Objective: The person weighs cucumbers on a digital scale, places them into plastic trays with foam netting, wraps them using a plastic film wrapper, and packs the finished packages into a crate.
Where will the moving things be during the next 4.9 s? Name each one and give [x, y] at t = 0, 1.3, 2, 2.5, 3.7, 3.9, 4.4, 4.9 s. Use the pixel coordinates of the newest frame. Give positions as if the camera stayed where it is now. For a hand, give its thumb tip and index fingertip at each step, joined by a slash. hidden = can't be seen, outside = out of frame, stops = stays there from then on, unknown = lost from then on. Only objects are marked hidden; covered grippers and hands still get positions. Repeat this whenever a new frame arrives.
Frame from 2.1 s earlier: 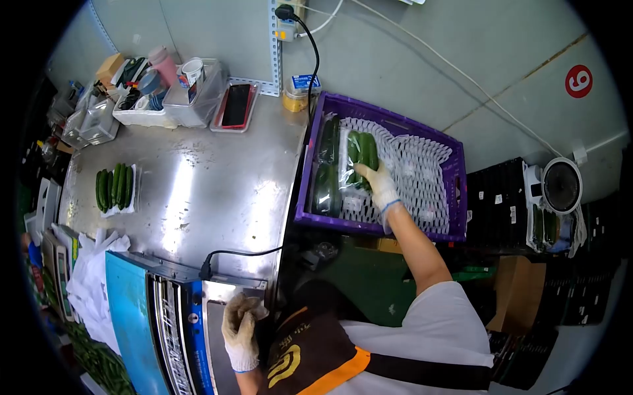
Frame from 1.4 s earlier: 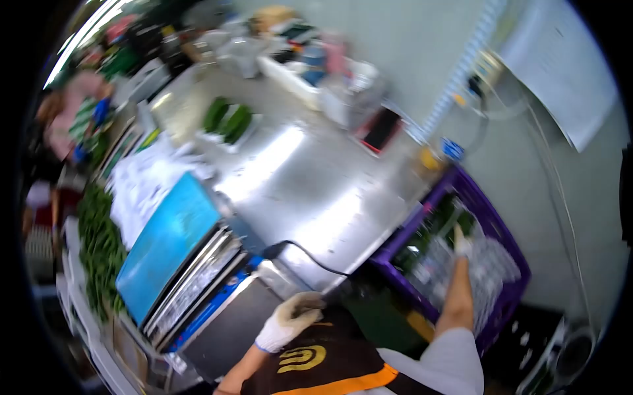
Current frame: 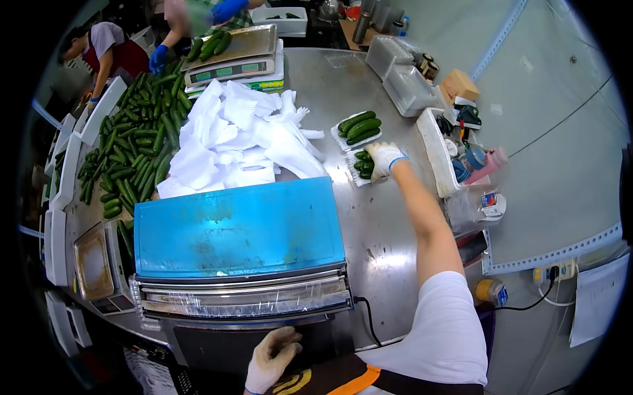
tray of cucumbers with white liner: [365, 165] [412, 303] [219, 255] [212, 245] [220, 247] [210, 256] [216, 249] [213, 250]
left hand: [292, 346]/[292, 332] [414, 298]/[404, 278] [188, 251]/[187, 232] [188, 231]/[190, 212] [206, 273]/[206, 245] [195, 267]/[195, 241] [203, 267]/[204, 243] [197, 268]/[193, 236]
right hand: [376, 182]/[369, 153] [438, 289]/[435, 288] [232, 232]/[253, 225] [217, 226]/[229, 218] [257, 256]/[262, 249] [293, 243]/[299, 232] [235, 280]/[240, 259] [239, 271]/[254, 249]

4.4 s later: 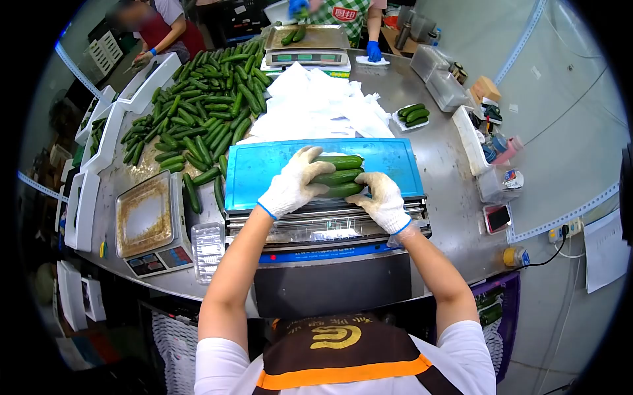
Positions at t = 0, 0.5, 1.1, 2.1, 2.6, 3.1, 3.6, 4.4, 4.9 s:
tray of cucumbers with white liner: [334, 176] [335, 175] [332, 175] [329, 177] [329, 177] [329, 177] [333, 175] [339, 298] [341, 320]
clear plastic wrapping film: [326, 230] [326, 230] [326, 230] [336, 223] [354, 247] [328, 174] [334, 177] [339, 283] [339, 317]
left hand: [321, 190]/[330, 167] [322, 187]/[326, 157] [321, 164]/[316, 149] [294, 226]/[277, 231] [253, 276]/[259, 290] [287, 153]/[288, 151] [318, 187]/[290, 164] [298, 284]/[309, 282] [310, 291]/[317, 276]
right hand: [351, 201]/[359, 181] [362, 187]/[370, 175] [338, 154]/[342, 150] [394, 218]/[413, 188] [450, 231]/[437, 227] [355, 149]/[368, 146] [352, 182]/[368, 169] [375, 299]/[371, 278] [331, 290]/[318, 295]

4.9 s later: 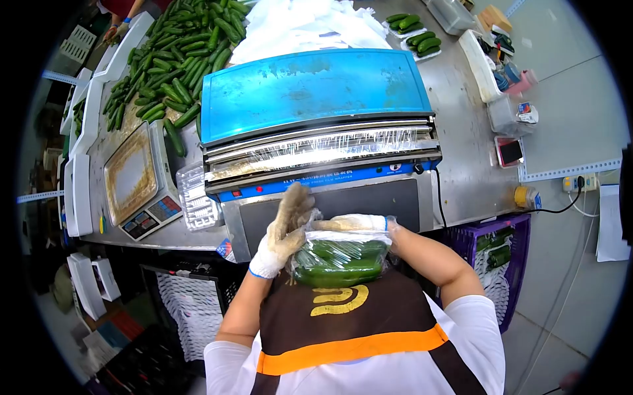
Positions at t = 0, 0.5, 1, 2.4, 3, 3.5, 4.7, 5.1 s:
tray of cucumbers with white liner: [340, 258] [369, 226] [439, 211] [474, 270] hidden hidden hidden hidden
clear plastic wrapping film: [340, 253] [368, 222] [439, 209] [475, 270] hidden hidden hidden hidden
left hand: [299, 226]/[310, 207] [345, 207]/[356, 204] [438, 210]/[432, 202] [447, 255]/[445, 245] [416, 235]/[411, 223] [346, 252]/[343, 242] [177, 275]/[159, 274] [175, 284]/[159, 284]
right hand: [326, 222]/[312, 229] [397, 192]/[387, 190] [474, 219]/[485, 206] [477, 263]/[484, 275] [454, 173]/[462, 153] [340, 220]/[334, 209] [328, 192]/[329, 186] [330, 195]/[329, 186]

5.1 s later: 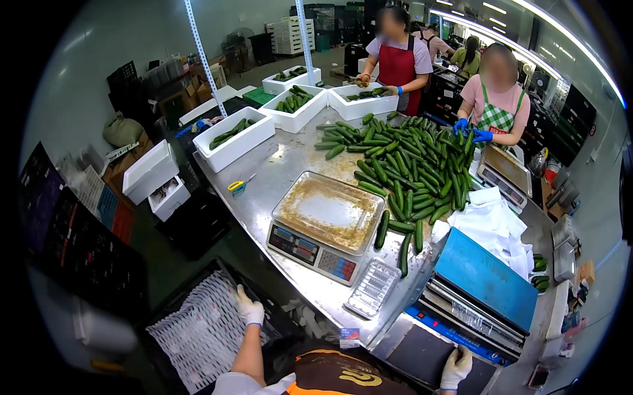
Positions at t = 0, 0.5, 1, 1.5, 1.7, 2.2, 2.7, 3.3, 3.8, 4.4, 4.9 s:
pair of dark green cucumbers: [391, 229] [391, 229] [391, 229] [391, 229] [391, 229] [389, 227] [387, 228] [408, 215] [347, 210] [342, 218] [342, 218]
left hand: [254, 302]/[239, 285] [248, 287]/[236, 273] [267, 253]/[264, 243] [297, 268]/[298, 264] [295, 260]/[296, 256] [305, 265]/[307, 260] [299, 263]/[300, 260] [296, 262]/[299, 258] [299, 260]/[301, 256] [278, 281]/[279, 279] [281, 284]/[281, 282]
right hand: [457, 351]/[461, 347] [456, 352]/[460, 347] [463, 263]/[465, 256] [404, 226]/[405, 222] [403, 223]/[402, 221] [391, 217]/[401, 224] [379, 235]/[394, 217] [395, 218]/[413, 210] [347, 219]/[359, 201] [410, 179]/[415, 180] [406, 198]/[412, 201]

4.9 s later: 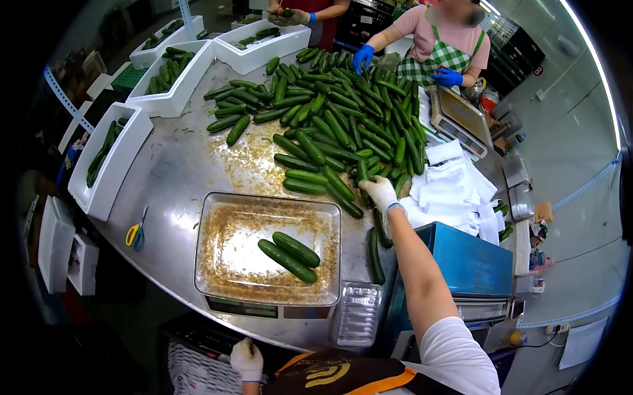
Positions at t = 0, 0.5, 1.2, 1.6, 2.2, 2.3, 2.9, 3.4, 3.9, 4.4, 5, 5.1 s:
pair of green cucumbers: [350, 180] [335, 171] [351, 171] [304, 222] [306, 229] stops
slender dark cucumber: hidden hidden hidden hidden [381, 153] [383, 155] [345, 187] [289, 240] [296, 242] stops
right hand: [359, 183]/[365, 181] [340, 184]/[349, 177] [349, 187]/[354, 180] [308, 228]/[312, 207] [390, 160]/[390, 159] [391, 167]/[392, 166] [343, 197]/[352, 192] [300, 240]/[310, 224] [372, 282]/[370, 272] [353, 302]/[352, 291] [383, 241]/[394, 235] [380, 232]/[392, 227]

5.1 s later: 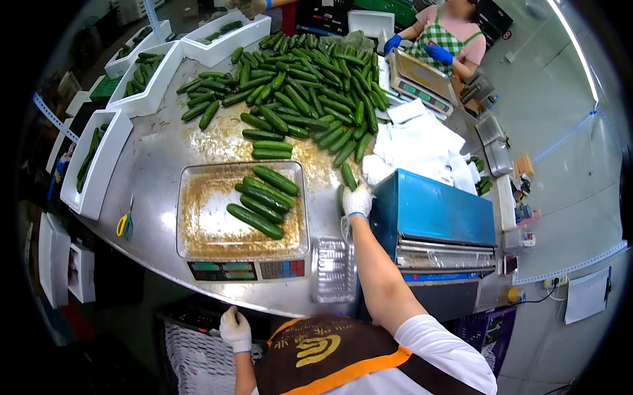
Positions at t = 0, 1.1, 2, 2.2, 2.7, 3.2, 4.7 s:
short green cucumber: [349, 178] [317, 115] [325, 142] [325, 150] [318, 151] [322, 164] [322, 164]
long dark cucumber: hidden [293, 118] [310, 145] [315, 154] [313, 169] stops
green cucumber: [273, 119] [273, 119] [273, 119] [273, 119] [273, 119] [271, 117] [287, 131]
right hand: [348, 188]/[359, 183] [313, 125]/[322, 114] [322, 157]/[323, 160] [321, 163]/[324, 166] [315, 162]/[330, 162] [272, 125]/[286, 120] [303, 121]/[308, 107]

